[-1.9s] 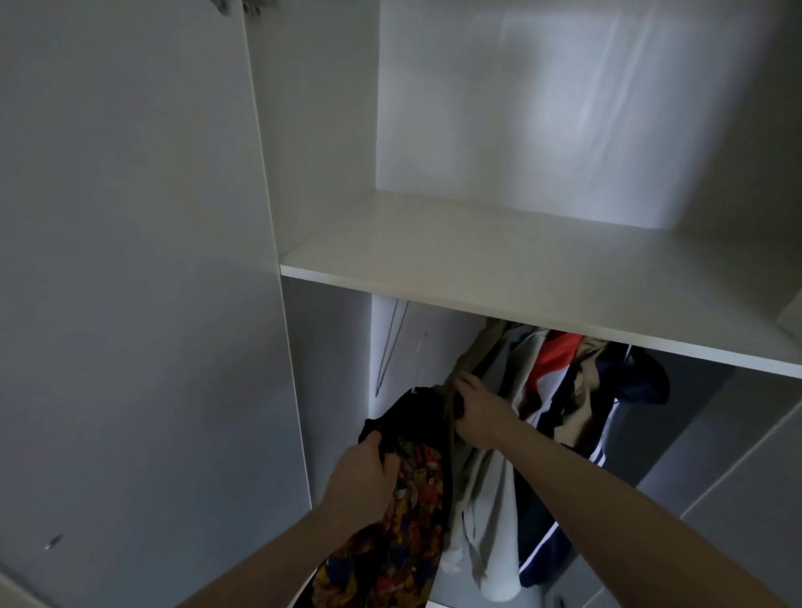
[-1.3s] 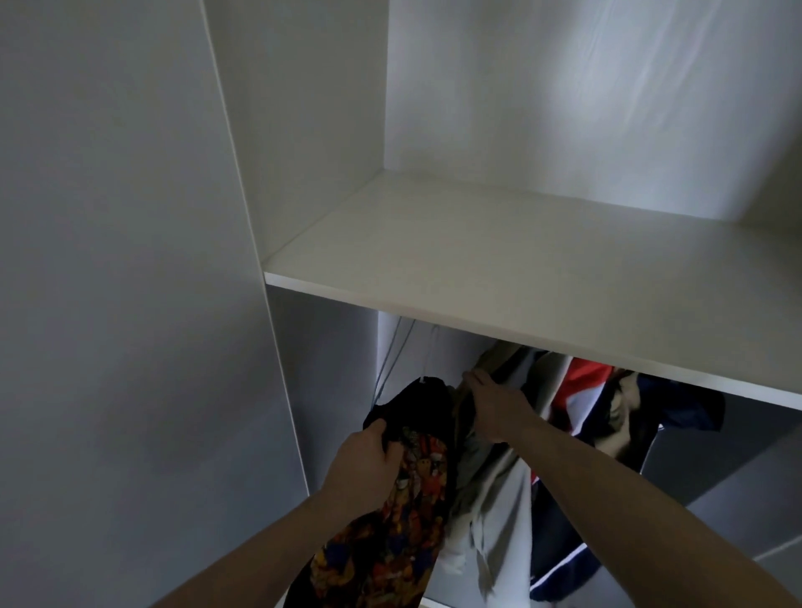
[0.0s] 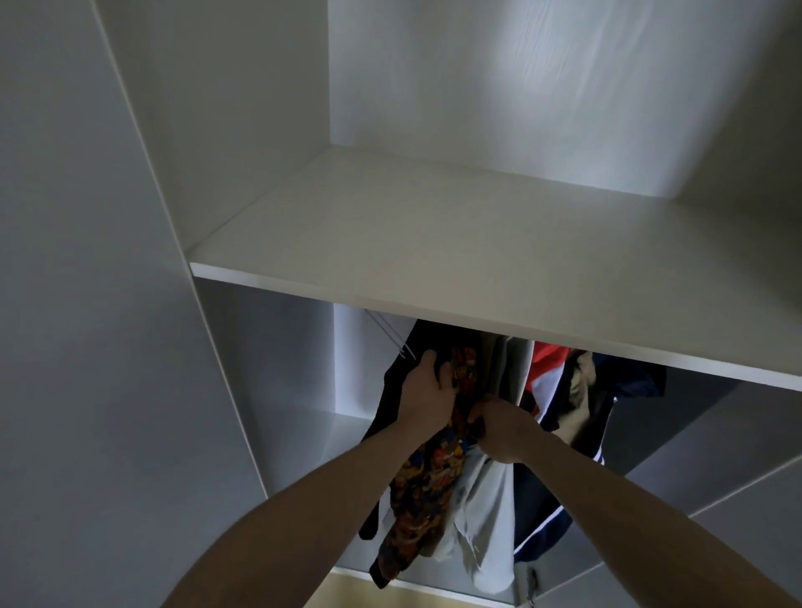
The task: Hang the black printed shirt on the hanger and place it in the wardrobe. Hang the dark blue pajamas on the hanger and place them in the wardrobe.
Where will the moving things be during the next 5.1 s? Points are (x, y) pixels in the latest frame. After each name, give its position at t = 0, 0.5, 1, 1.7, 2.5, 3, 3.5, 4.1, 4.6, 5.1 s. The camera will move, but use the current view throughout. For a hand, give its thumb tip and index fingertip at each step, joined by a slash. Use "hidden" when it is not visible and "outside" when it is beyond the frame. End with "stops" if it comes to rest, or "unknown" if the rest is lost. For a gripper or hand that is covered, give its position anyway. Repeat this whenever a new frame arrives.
black printed shirt on a hanger: (430, 458) (422, 460) (395, 434) (388, 409) (388, 409) (388, 409) hidden hidden hidden hidden
white wire hanger: (390, 335) (390, 335) (366, 326) (328, 330) (288, 526) outside hidden hidden hidden hidden
left hand: (443, 360)/(444, 375) (449, 370)/(445, 380) (391, 350)/(387, 355) (319, 355)/(326, 367) (308, 528)/(298, 560) outside unknown
right hand: (486, 429)/(470, 415) (490, 423)/(475, 410) (412, 411)/(403, 366) (433, 431)/(424, 386) outside/(442, 573) outside unknown

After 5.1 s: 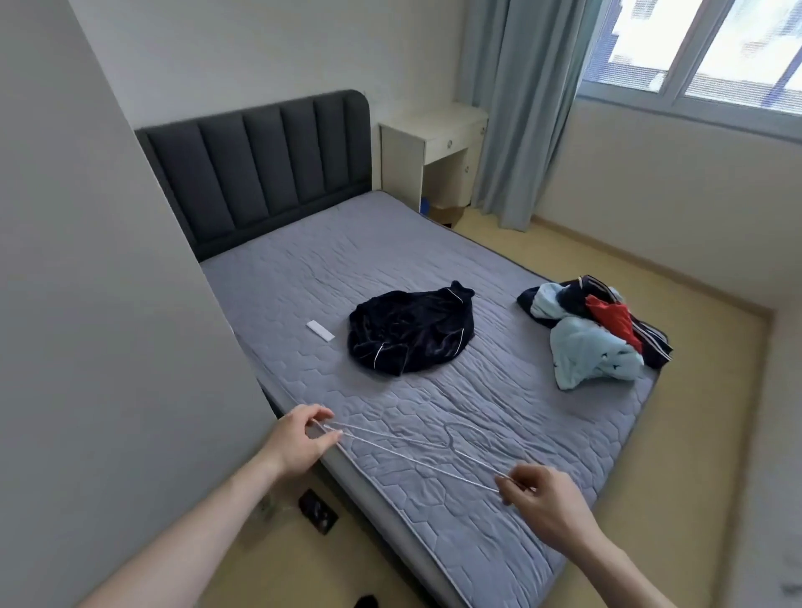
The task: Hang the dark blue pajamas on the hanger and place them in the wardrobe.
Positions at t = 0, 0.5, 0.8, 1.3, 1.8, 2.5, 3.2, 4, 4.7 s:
white wire hanger: (426, 454) (457, 376) (452, 363) (444, 381) (440, 345) (488, 485) (535, 476) (636, 485) (560, 409)
dark blue pajama top: (411, 330) (411, 330) (411, 330) (411, 330) (405, 320) (441, 415) (479, 452) (481, 418) (486, 503)
left hand: (341, 434)/(336, 425) (349, 404)/(345, 402) (385, 364)/(386, 363) (381, 382)/(385, 378) (369, 364)/(357, 362) (504, 527)/(490, 518) (455, 494)/(460, 461) (477, 318)/(464, 341) (513, 342)/(513, 334)
right hand: (498, 479)/(511, 506) (487, 406)/(492, 421) (468, 385)/(467, 390) (452, 401)/(453, 407) (448, 370)/(446, 377) (470, 498)/(496, 520) (577, 550)/(572, 539) (633, 524)/(626, 514) (541, 482)/(548, 451)

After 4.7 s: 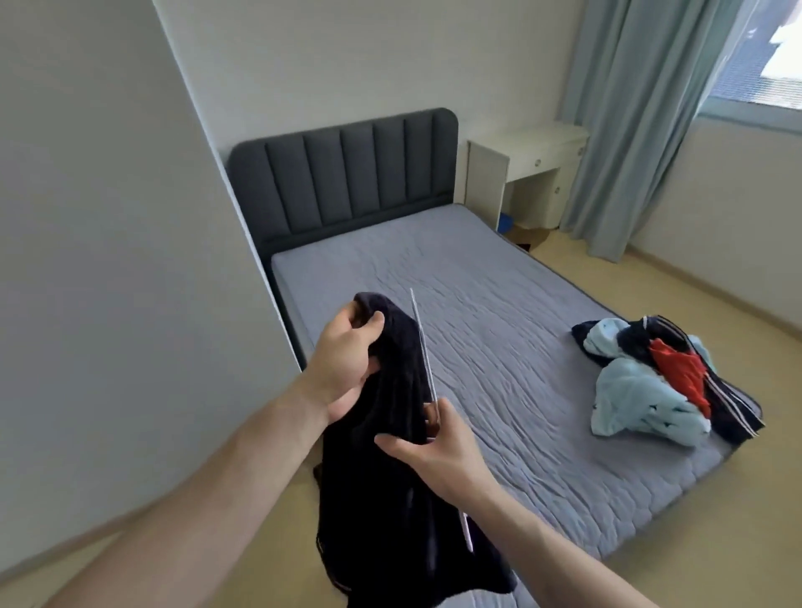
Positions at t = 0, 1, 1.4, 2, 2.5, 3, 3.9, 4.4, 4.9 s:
white wire hanger: (431, 389) (353, 420) (227, 506) outside (56, 601) (118, 583) (80, 496) (27, 475) outside
dark blue pajama top: (382, 470) (243, 568) outside outside outside outside outside outside outside
left hand: (381, 315)/(394, 312) (111, 499)/(136, 516) (55, 498)/(81, 526) outside outside (43, 560)/(64, 513) outside outside outside
right hand: (381, 438)/(415, 425) (375, 487)/(367, 470) (254, 510)/(293, 544) (204, 564)/(182, 592) (118, 605)/(158, 607) (178, 566)/outside outside (291, 513)/(296, 519) outside

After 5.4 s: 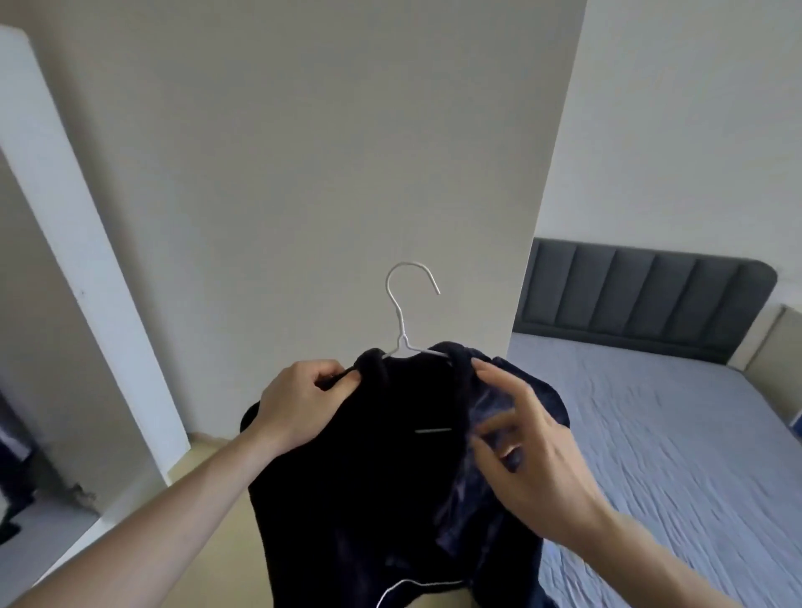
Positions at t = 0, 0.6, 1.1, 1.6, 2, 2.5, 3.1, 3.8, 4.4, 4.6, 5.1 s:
white wire hanger: (405, 347) (278, 349) (4, 366) outside outside outside outside outside outside outside outside
dark blue pajama top: (388, 483) (287, 474) outside outside outside outside outside outside outside outside outside
left hand: (354, 368)/(339, 389) (232, 386)/(207, 421) outside outside outside outside outside outside outside outside outside
right hand: (473, 444)/(478, 372) (328, 362)/(333, 373) (53, 391)/(66, 407) outside outside outside outside outside outside outside outside

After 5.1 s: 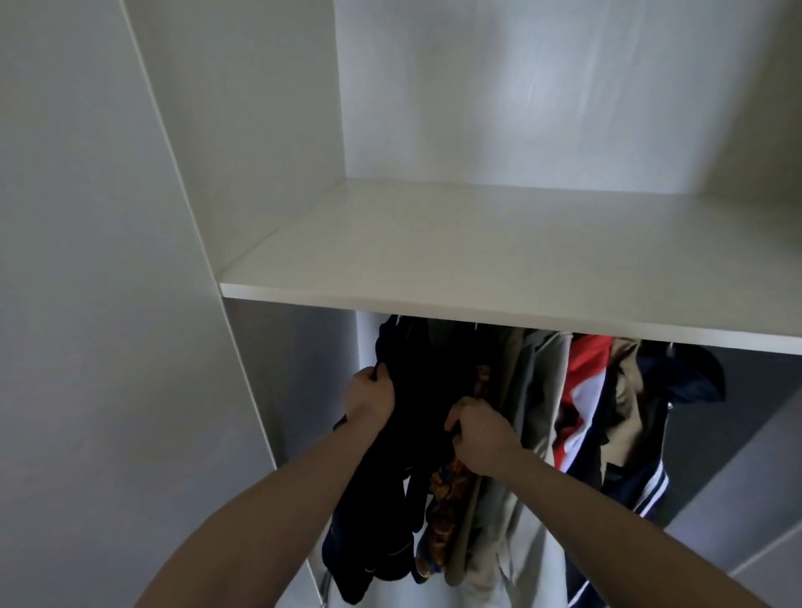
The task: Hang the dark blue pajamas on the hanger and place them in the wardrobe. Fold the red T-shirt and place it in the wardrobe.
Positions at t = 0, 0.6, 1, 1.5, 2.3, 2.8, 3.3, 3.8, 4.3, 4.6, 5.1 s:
black printed shirt on a hanger: (451, 483) (448, 471) (468, 450) (468, 450) hidden hidden hidden hidden hidden hidden hidden
dark blue pajama top: (388, 458) (398, 440) (409, 455) (429, 416) hidden hidden hidden hidden hidden hidden hidden
left hand: (380, 367)/(383, 391) (394, 345)/(402, 363) (408, 366)/(409, 386) (454, 454)/(466, 443) unknown
right hand: (460, 432)/(447, 424) (459, 425)/(441, 422) (469, 434)/(451, 430) (543, 506)/(528, 486) unknown

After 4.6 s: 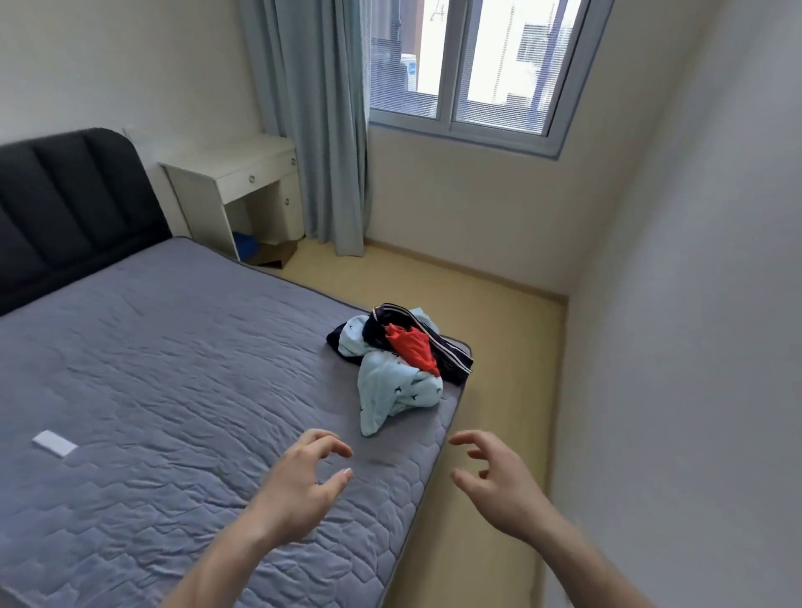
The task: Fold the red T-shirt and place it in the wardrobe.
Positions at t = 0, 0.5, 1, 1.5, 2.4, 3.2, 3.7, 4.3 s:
red T-shirt: (412, 347) (412, 347) (412, 347) (408, 345) (318, 413) (320, 497) (333, 508) (247, 453)
left hand: (350, 470)/(353, 458) (326, 384)/(325, 377) (341, 340)/(338, 336) (350, 353)/(349, 347) (317, 416)/(316, 415) (339, 528)/(339, 521) (312, 520)/(293, 542) (155, 488)/(159, 472)
right hand: (451, 467)/(447, 439) (423, 372)/(416, 357) (417, 323)/(411, 313) (405, 338)/(405, 332) (314, 379)/(312, 380) (363, 450)/(360, 452) (307, 466)/(284, 451) (259, 373)/(260, 376)

